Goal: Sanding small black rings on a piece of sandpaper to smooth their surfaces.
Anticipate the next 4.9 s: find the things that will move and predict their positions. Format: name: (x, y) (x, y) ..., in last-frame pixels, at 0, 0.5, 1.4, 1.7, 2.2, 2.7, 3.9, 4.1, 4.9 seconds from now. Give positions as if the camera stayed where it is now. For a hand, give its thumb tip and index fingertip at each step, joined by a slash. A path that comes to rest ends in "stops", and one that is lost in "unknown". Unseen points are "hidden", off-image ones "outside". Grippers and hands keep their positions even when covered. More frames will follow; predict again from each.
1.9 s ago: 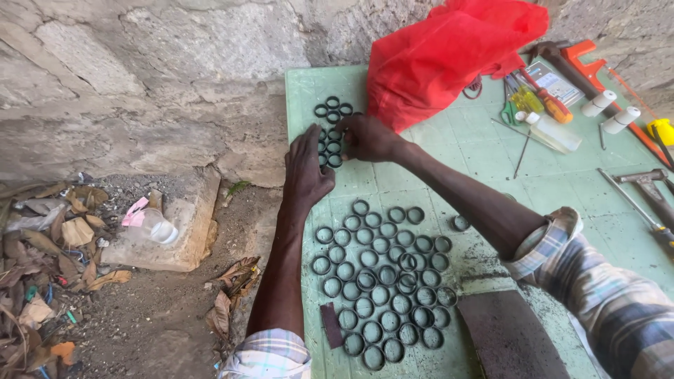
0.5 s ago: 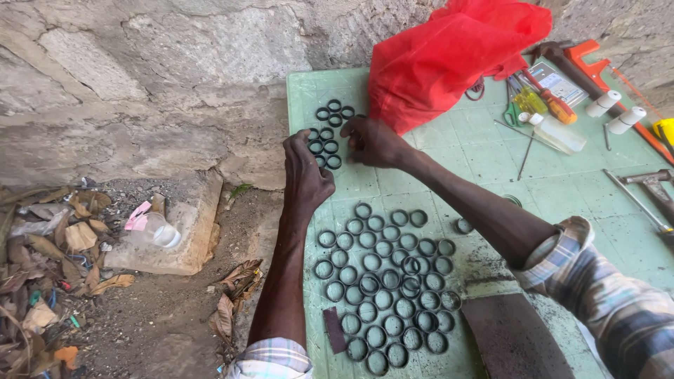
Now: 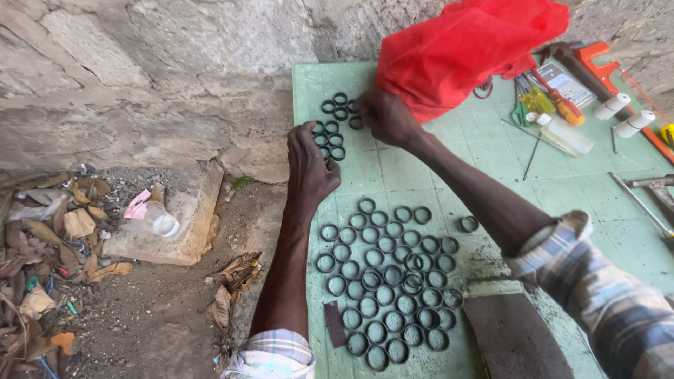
small black ring: (353, 106) (353, 106) (353, 106) (353, 106) (350, 101) (355, 159) (348, 149) stops
small black ring: (356, 122) (344, 128) stops
small black ring: hidden hidden (360, 143) (346, 142) stops
small black ring: (327, 106) (327, 106) (327, 106) (327, 106) (327, 106) (327, 106) (343, 93) (348, 161) hidden
small black ring: (340, 114) (340, 114) (340, 114) (340, 114) (340, 114) (340, 114) (353, 105) (363, 166) (344, 171)
left hand: (330, 162)/(312, 122) (341, 163)/(321, 129) (339, 164)/(320, 130) (339, 163)/(320, 131) (339, 163)/(322, 132) (336, 164)/(322, 133) (326, 157)/(314, 127) (319, 147)/(310, 126) (312, 144)/(300, 129)
right hand: (364, 118)/(357, 110) (357, 131)/(345, 124) (365, 149)/(357, 127) (358, 141)/(349, 129) (358, 107)/(345, 101) (363, 158)/(352, 144) (351, 96)/(353, 99) (360, 161)/(350, 161) (353, 150)/(349, 153)

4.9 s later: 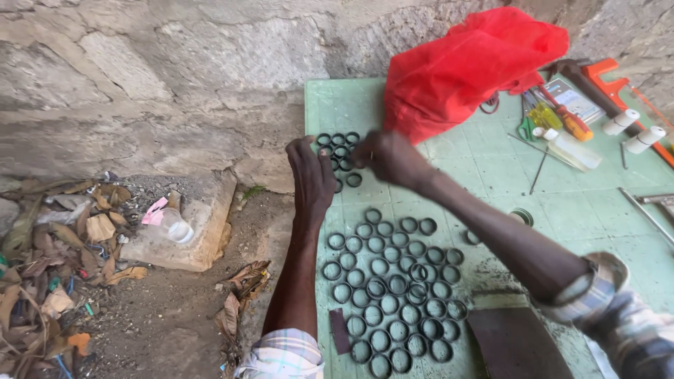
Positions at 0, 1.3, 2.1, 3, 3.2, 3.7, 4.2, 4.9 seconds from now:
small black ring: (336, 185) (340, 113) (332, 121) hidden hidden (340, 120) (358, 131) (358, 131)
small black ring: (354, 180) (354, 180) (353, 171) hidden hidden hidden (358, 127) (358, 127)
left hand: (323, 152)/(312, 138) (328, 153)/(308, 131) (326, 151)/(307, 131) (324, 151)/(308, 129) (321, 149)/(306, 127) (332, 157)/(308, 127) (326, 151)/(302, 125) (322, 151)/(300, 124)
right hand: (363, 159)/(359, 162) (347, 113)/(346, 113) (359, 180)/(354, 177) (325, 120)/(313, 115) (325, 118)/(314, 121) (330, 105)/(314, 121) (341, 93)/(319, 112) (345, 89)/(322, 104)

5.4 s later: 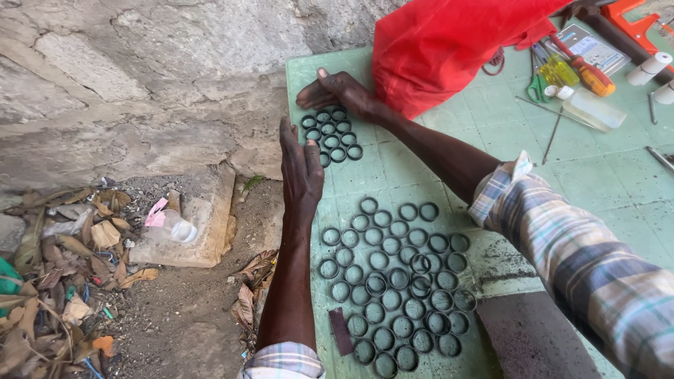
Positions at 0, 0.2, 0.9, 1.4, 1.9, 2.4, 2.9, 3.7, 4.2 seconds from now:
small black ring: (354, 153) (354, 153) (354, 153) (362, 179) (357, 175) stops
small black ring: (343, 127) (343, 127) (343, 127) (354, 152) (352, 146) stops
small black ring: (349, 139) (349, 139) (349, 139) (357, 165) (353, 159) stops
small black ring: (309, 122) (309, 122) (309, 122) (316, 137) stops
small black ring: (339, 116) (339, 116) (339, 116) (350, 138) (349, 132) stops
left hand: (309, 140)/(283, 118) (308, 140)/(283, 117) (292, 124)/(286, 105) (289, 118)/(289, 102) (300, 117)/(297, 101) (299, 120)/(295, 104) (298, 120)/(292, 106) (290, 124)/(286, 108) (288, 133)/(280, 117)
right hand: (322, 69)/(301, 95) (321, 76)/(303, 107) (375, 99)/(348, 100) (375, 105)/(353, 97) (371, 98)/(349, 93) (368, 98)/(345, 92) (367, 100)/(345, 93) (364, 88)/(339, 87) (347, 93)/(329, 106)

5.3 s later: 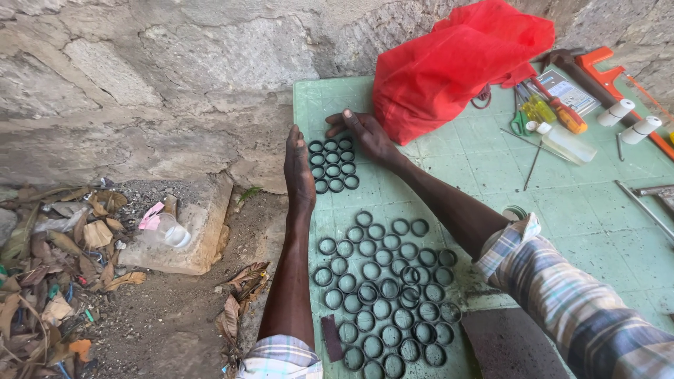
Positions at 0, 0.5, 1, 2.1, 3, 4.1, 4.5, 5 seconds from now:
dark sandpaper sheet: (510, 346) (510, 346) (510, 346) (510, 346) outside outside outside outside
small black ring: hidden hidden hidden (550, 243) (550, 243) outside outside outside
left hand: (299, 140)/(294, 126) (304, 140)/(298, 126) (303, 141)/(299, 126) (299, 226)/(294, 200) outside outside outside/(530, 360) outside/(544, 365)
right hand: (348, 110)/(330, 122) (352, 111)/(327, 114) (367, 115)/(346, 111) outside (595, 286)/(600, 256) outside outside outside

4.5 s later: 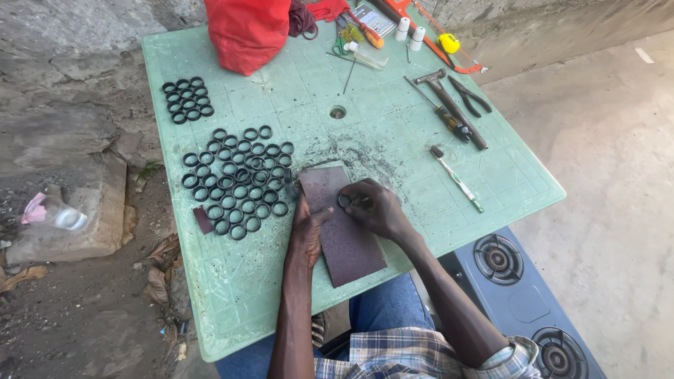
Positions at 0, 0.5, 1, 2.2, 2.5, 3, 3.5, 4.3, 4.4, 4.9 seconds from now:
dark sandpaper sheet: (342, 225) (347, 227) (352, 232) (355, 242) stops
small black ring: (344, 200) (340, 190) (339, 188) (335, 190) (338, 182) (330, 187) (327, 194) (332, 191) (336, 188) (329, 192)
left hand: (333, 215)/(307, 179) (336, 215)/(315, 179) (337, 220)/(321, 185) (331, 212)/(327, 182) (328, 210)/(327, 177) (327, 210)/(324, 184) (327, 211)/(322, 178) (326, 212)/(323, 188) (327, 212)/(323, 188) (329, 213)/(323, 193)
right hand: (347, 211)/(342, 193) (342, 194)/(340, 182) (343, 190)/(340, 175) (337, 194)/(334, 180) (338, 193)/(335, 178) (329, 191)/(333, 183) (325, 193)/(331, 186) (333, 195)/(333, 183) (336, 190)/(339, 184) (332, 195)/(330, 182)

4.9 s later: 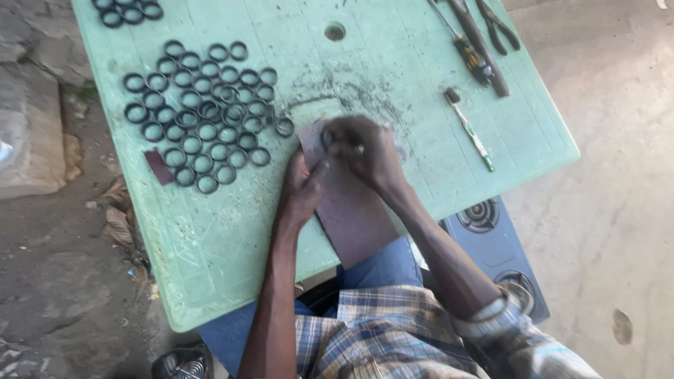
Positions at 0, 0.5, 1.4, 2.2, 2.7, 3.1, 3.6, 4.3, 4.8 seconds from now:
left hand: (327, 164)/(318, 138) (325, 163)/(320, 141) (322, 162)/(320, 139) (322, 159)/(321, 140) (322, 162)/(324, 133) (330, 161)/(331, 133) (323, 161)/(322, 127) (323, 163)/(325, 134) (323, 158)/(313, 134)
right hand: (334, 142)/(331, 125) (333, 142)/(338, 130) (335, 142)/(341, 125) (332, 144)/(331, 129) (331, 143)/(328, 127) (333, 144)/(325, 127) (323, 141)/(328, 130) (322, 136)/(341, 137) (320, 129)/(337, 130)

